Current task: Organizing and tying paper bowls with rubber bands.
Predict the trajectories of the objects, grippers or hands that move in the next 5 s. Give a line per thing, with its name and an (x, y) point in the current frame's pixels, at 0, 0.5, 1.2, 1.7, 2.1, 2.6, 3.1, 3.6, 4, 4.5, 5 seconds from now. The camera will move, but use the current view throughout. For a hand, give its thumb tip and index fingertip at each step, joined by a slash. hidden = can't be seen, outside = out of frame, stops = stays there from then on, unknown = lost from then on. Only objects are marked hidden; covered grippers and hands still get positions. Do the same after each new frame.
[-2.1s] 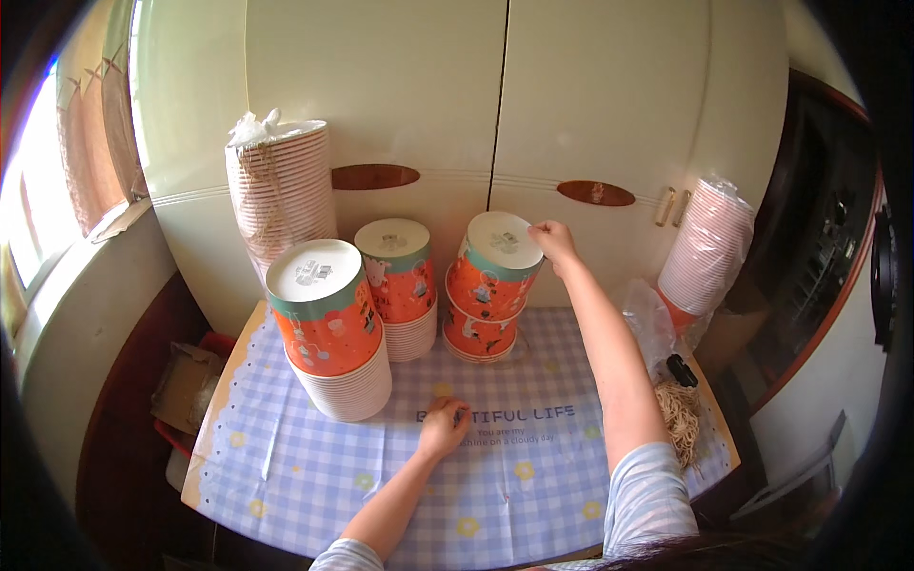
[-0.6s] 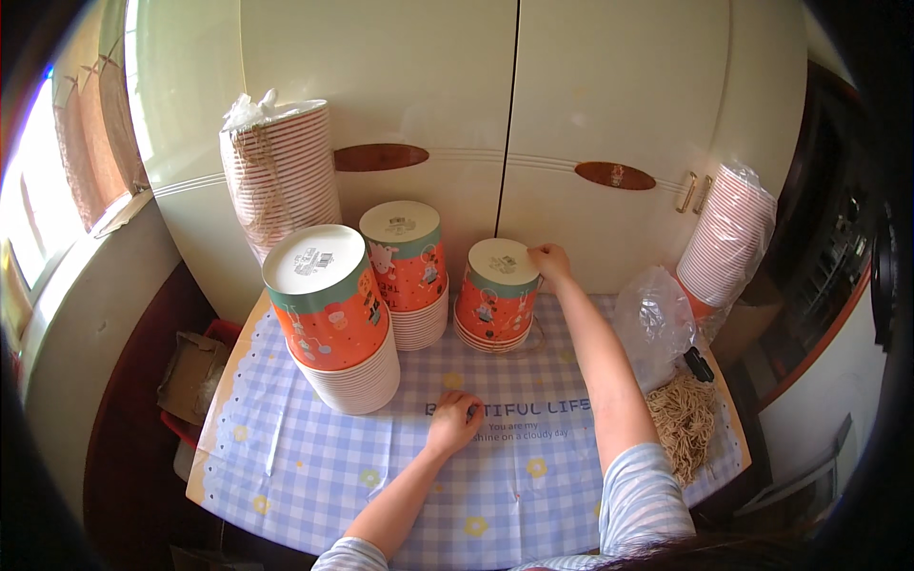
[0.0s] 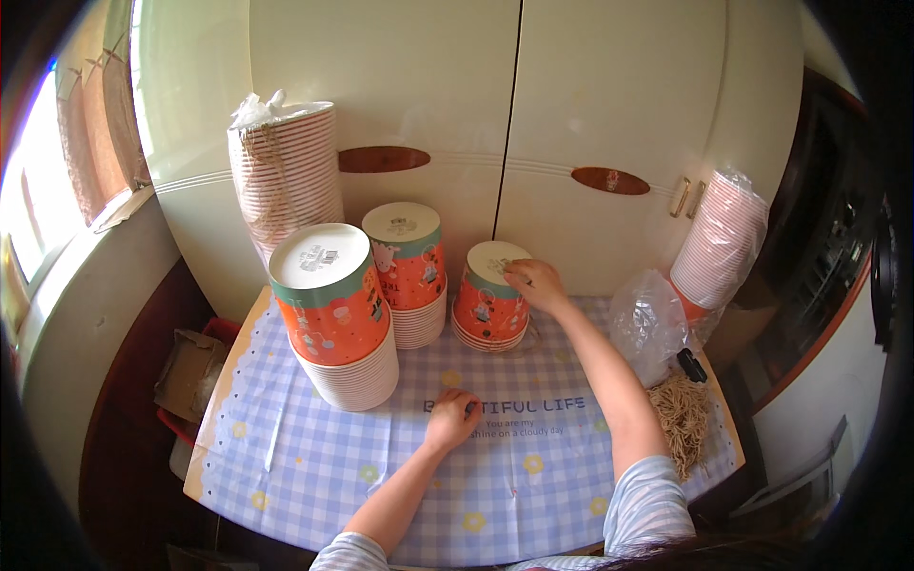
orange and green paper bucket: (330, 293) (330, 293) (330, 293) (335, 292) (336, 284) (405, 230) (468, 397) (482, 391) (458, 389) (470, 390) (472, 387)
left hand: (477, 407)/(476, 404) (479, 407)/(477, 405) (456, 387)/(456, 374) (327, 295)/(309, 277) (325, 276)/(305, 257) (338, 319)/(312, 313) (401, 401)/(407, 405) (434, 423)/(426, 396) (436, 425)/(433, 412) (446, 424)/(435, 407) (445, 423)/(425, 397)
right hand: (507, 276)/(507, 269) (511, 277)/(516, 261) (482, 436)/(484, 426) (475, 438)/(475, 430) (475, 438)/(476, 430) (483, 430)/(483, 421) (523, 414)/(512, 399) (522, 415)/(527, 404) (507, 425)/(519, 396) (524, 414)/(527, 398) (523, 412)/(526, 397)

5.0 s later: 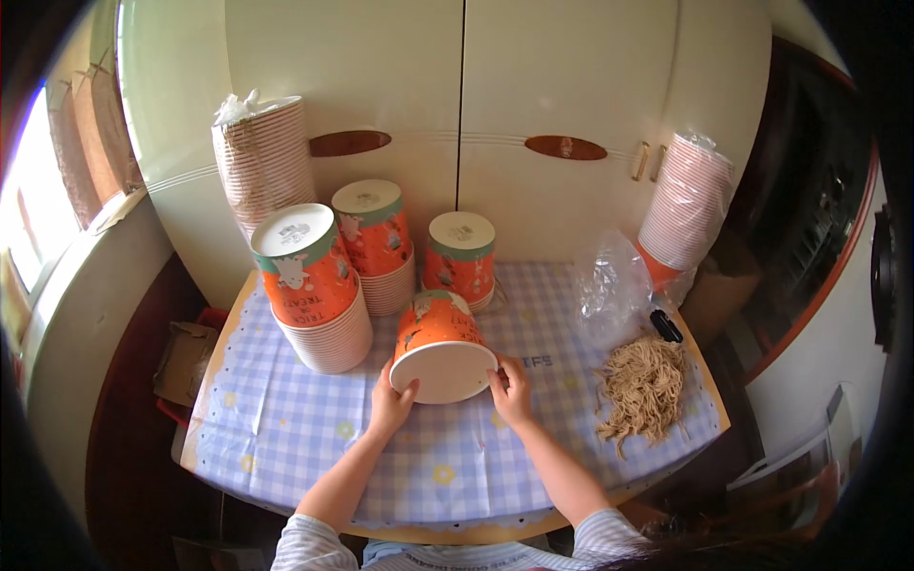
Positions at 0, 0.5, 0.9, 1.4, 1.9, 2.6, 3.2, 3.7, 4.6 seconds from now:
orange and green paper bucket: (441, 347) (444, 348) (440, 351) (434, 354) (427, 357) (469, 387) (466, 387) (466, 387) (479, 383)
piece of tan twine: hidden hidden hidden (507, 370) (494, 378) (504, 376) (458, 368) (457, 363) (434, 384)
right hand: (490, 369)/(492, 354) (513, 362)/(513, 350) (598, 373)/(601, 369) (510, 365)/(511, 366) (502, 377)/(492, 371) (497, 346)/(489, 335) (463, 348)/(462, 339) (465, 353)/(464, 346) (432, 387)/(435, 379)

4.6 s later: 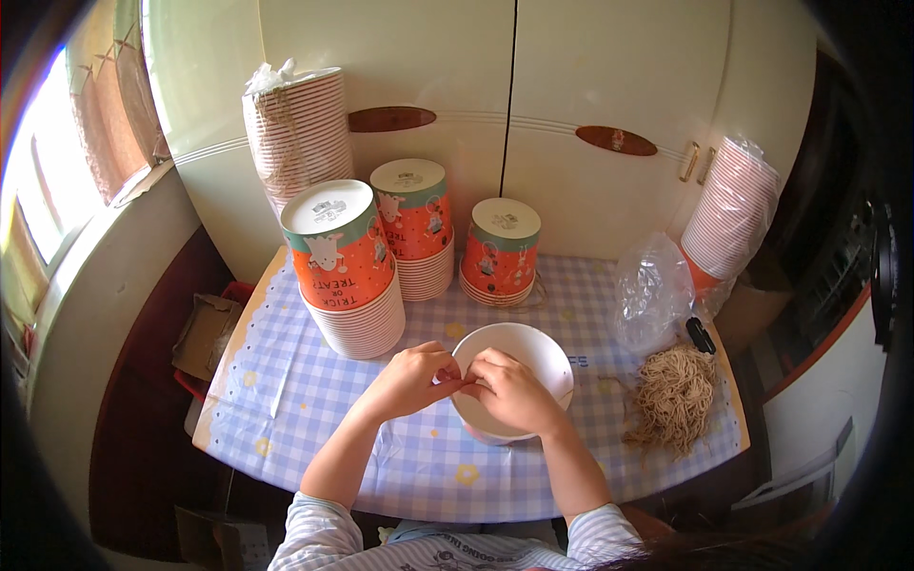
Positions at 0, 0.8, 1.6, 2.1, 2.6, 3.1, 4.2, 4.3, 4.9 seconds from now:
left hand: (460, 386)/(453, 378) (471, 408)/(462, 366) (467, 410)/(455, 377) (465, 407)/(452, 383) (465, 406)/(457, 390) (461, 397)/(458, 387) stops
right hand: (464, 385)/(467, 375) (492, 383)/(485, 381) (488, 382)/(485, 381) (485, 382)/(484, 381) (481, 386)/(487, 385) stops

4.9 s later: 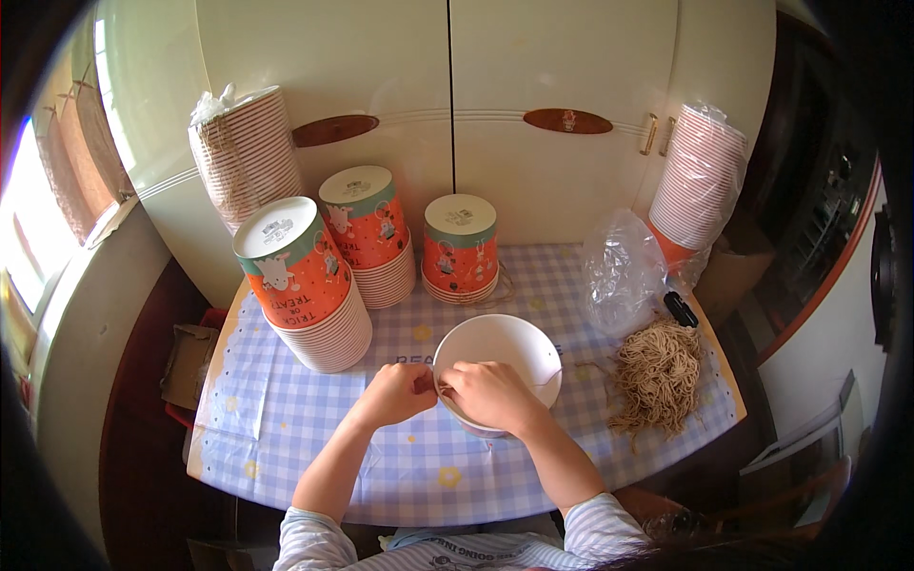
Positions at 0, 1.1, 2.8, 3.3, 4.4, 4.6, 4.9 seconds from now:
orange and green paper bucket: (497, 375) (495, 375) (498, 382) (498, 382) (497, 381) (488, 387) (477, 390)
piece of tan twine: (441, 391) (445, 386) (447, 383) (448, 377) (453, 394) (459, 387) (449, 400)
left hand: (431, 396)/(428, 387) (430, 371)/(431, 376) (442, 381)/(444, 384) (442, 378)/(440, 381) (432, 382)/(434, 376) stops
right hand: (445, 388)/(451, 385) (460, 383)/(453, 370) (458, 390)/(453, 380) (463, 383)/(466, 380) (473, 373)/(464, 372) (476, 377)/(467, 374) (467, 396)/(457, 383)

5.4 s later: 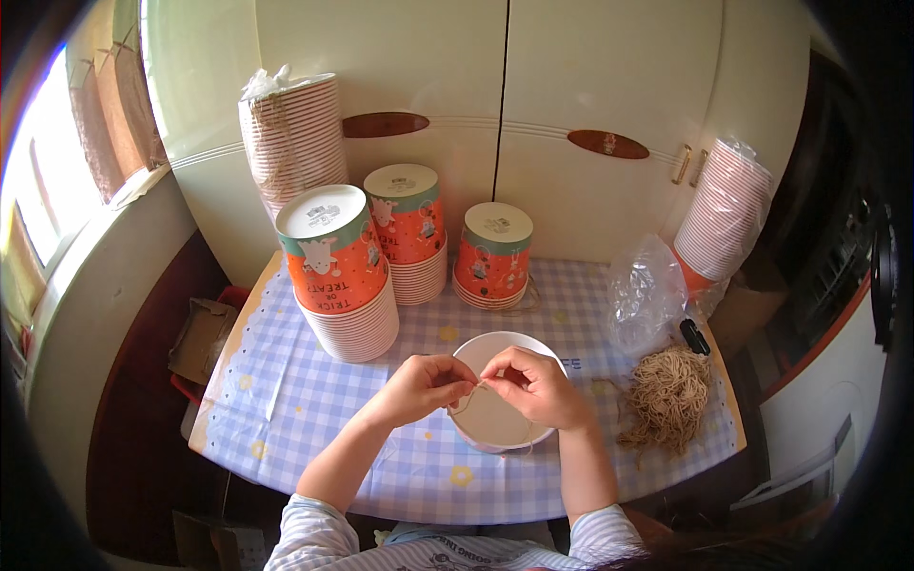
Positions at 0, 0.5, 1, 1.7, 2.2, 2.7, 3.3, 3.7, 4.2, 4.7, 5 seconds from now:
piece of tan twine: (474, 388) (469, 389) (463, 394) (452, 403) (463, 395) (475, 397) (474, 396) (468, 394) (466, 397) (471, 401) (473, 400)
left hand: (468, 385)/(472, 382) (468, 384)/(469, 386) (463, 379)/(464, 381) (454, 393)/(453, 384) (455, 387)/(449, 378) (460, 404)/(456, 399) (457, 402)/(455, 396) (450, 404)/(448, 400) (452, 394)/(455, 384) (456, 399)/(459, 387) (464, 396)/(464, 379)
right hand: (491, 385)/(486, 377) (484, 383)/(483, 377) (476, 389)/(482, 385) (457, 400)/(471, 376) (462, 394)/(477, 376) (465, 391)/(480, 368) (466, 393)/(477, 369) (467, 395)/(476, 370) (464, 393)/(473, 371) (467, 389)/(476, 369) (468, 384)/(479, 368)

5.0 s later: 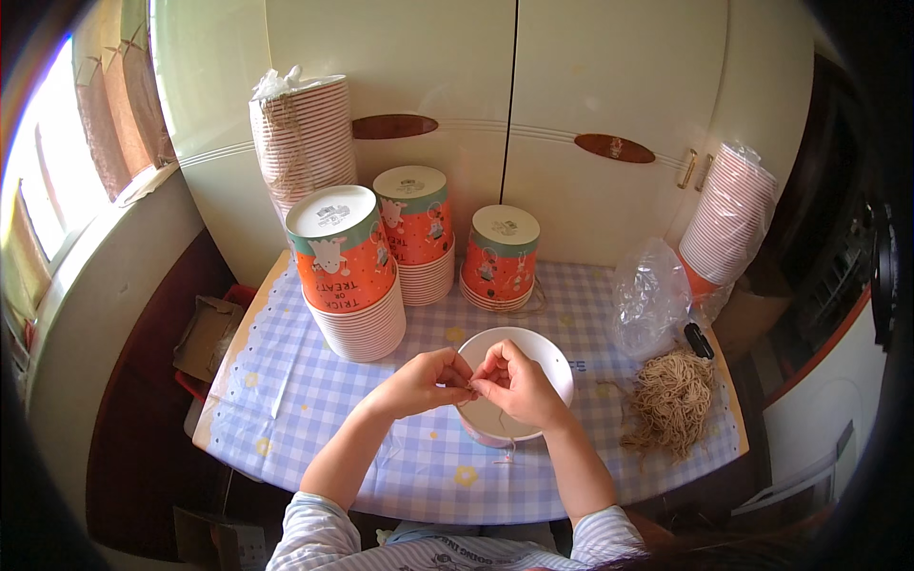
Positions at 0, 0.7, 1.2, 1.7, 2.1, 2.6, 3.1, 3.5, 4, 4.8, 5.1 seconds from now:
piece of tan twine: (478, 400) (477, 397) (475, 396) (476, 391) (475, 386) (476, 389) (477, 381) (479, 382) (479, 379) (467, 380) (452, 403)
left hand: (469, 396)/(470, 379) (467, 393)/(468, 378) (465, 392)/(465, 380) (461, 387)/(463, 380) (465, 381)/(463, 371) (460, 395)/(465, 379) (464, 369)/(466, 374) (465, 374)/(468, 374) (467, 383)/(472, 381) (455, 372)/(451, 373) (451, 381)/(447, 375)
right hand: (474, 384)/(485, 368) (478, 390)/(474, 384) (477, 390)/(476, 381) (481, 380)/(482, 370) (481, 382)/(477, 373) (480, 379)/(474, 369) (493, 378)/(486, 372) (493, 379)/(485, 372) (494, 369)/(479, 365) (478, 390)/(480, 383) (459, 414)/(458, 405)

